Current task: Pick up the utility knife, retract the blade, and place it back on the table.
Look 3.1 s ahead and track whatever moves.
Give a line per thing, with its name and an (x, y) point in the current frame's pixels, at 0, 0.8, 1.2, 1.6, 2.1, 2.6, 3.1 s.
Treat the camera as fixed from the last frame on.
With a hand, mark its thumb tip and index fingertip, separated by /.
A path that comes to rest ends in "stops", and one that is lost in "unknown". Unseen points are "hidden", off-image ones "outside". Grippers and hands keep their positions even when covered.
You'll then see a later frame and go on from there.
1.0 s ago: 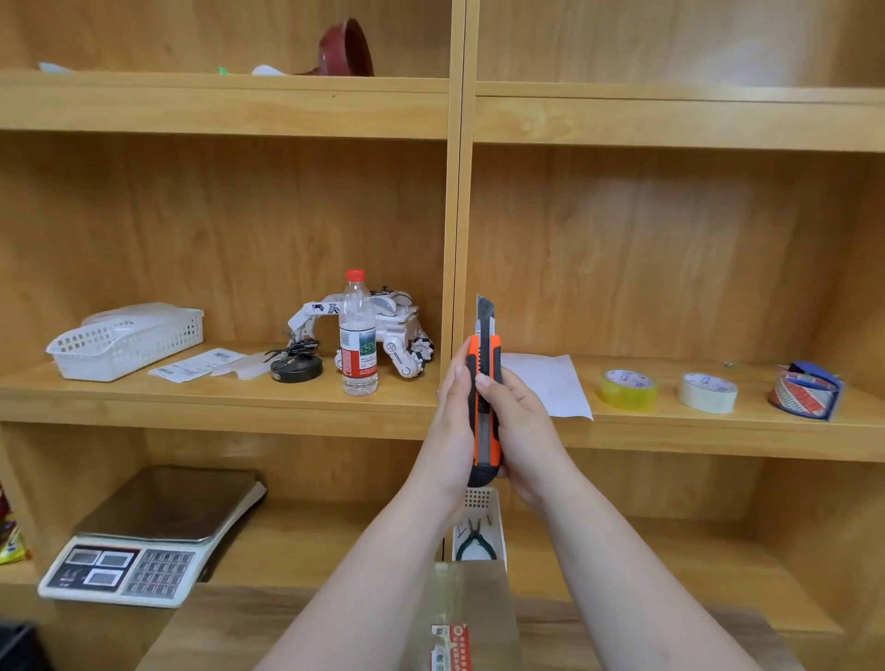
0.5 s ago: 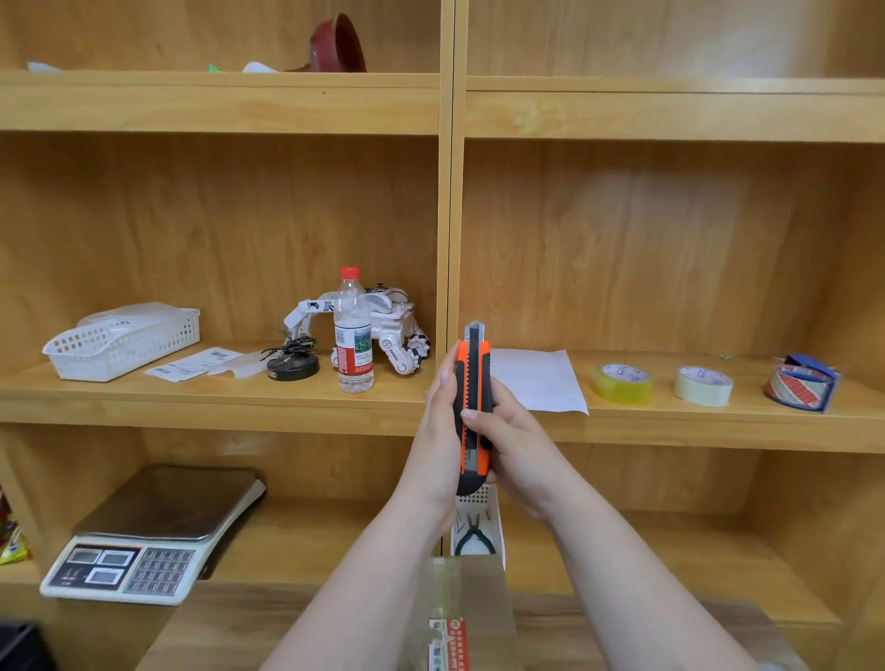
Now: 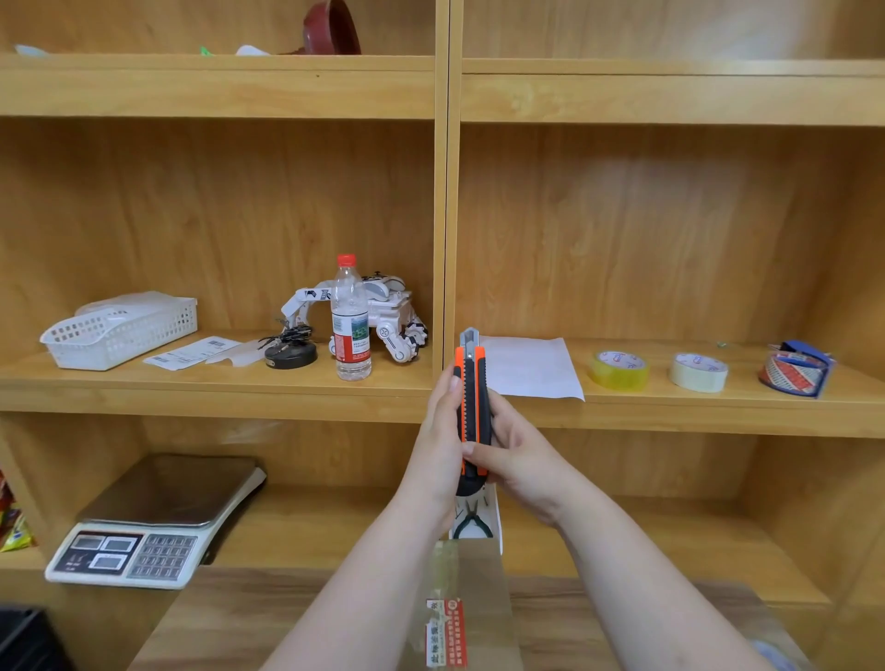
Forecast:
orange and black utility knife: (472, 411) (538, 522) (610, 626) (647, 657) (636, 670) (629, 660) (630, 656)
left hand: (459, 375)/(471, 352) (539, 505)/(549, 487) (613, 626)/(609, 609) (648, 657)/(642, 641) outside/(631, 661) (631, 661)/(615, 649) (629, 656)/(614, 640)
right hand: (453, 449)/(450, 387) (533, 561)/(532, 504) (611, 663)/(622, 627) outside/(661, 663) outside outside/(634, 665) outside/(629, 657)

